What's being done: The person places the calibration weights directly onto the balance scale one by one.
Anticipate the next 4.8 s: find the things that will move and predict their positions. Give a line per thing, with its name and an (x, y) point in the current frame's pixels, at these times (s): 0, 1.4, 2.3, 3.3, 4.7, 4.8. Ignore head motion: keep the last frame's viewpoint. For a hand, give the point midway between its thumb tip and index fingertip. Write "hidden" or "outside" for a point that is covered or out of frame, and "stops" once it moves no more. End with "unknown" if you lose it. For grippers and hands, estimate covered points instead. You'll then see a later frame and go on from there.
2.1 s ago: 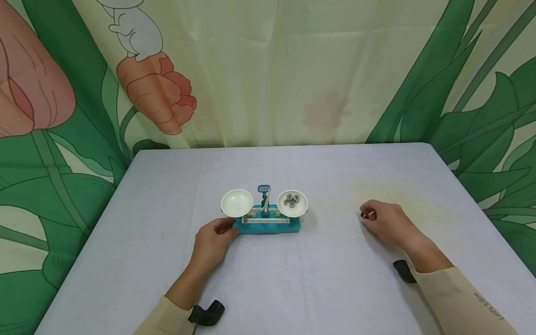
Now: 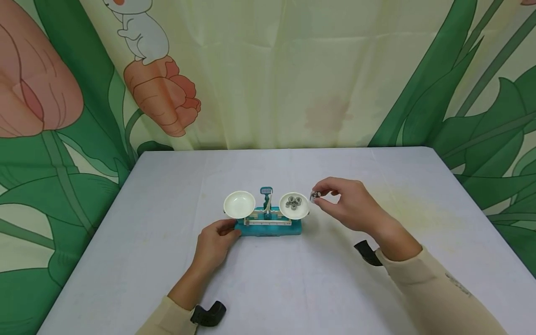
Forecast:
small silver calibration weight: (314, 196) (237, 200) (237, 202) stops
right hand: (317, 198) (239, 201) stops

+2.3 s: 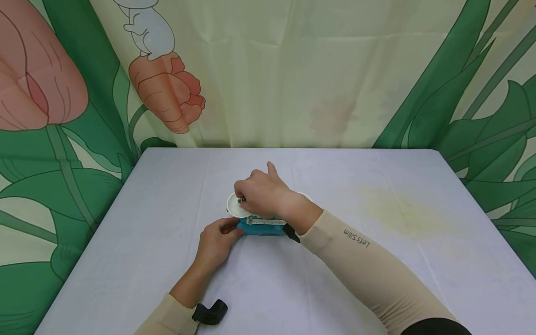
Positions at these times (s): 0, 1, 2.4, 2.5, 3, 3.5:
right hand: (243, 202) (242, 200) (243, 201) (243, 201) (247, 198) (263, 190)

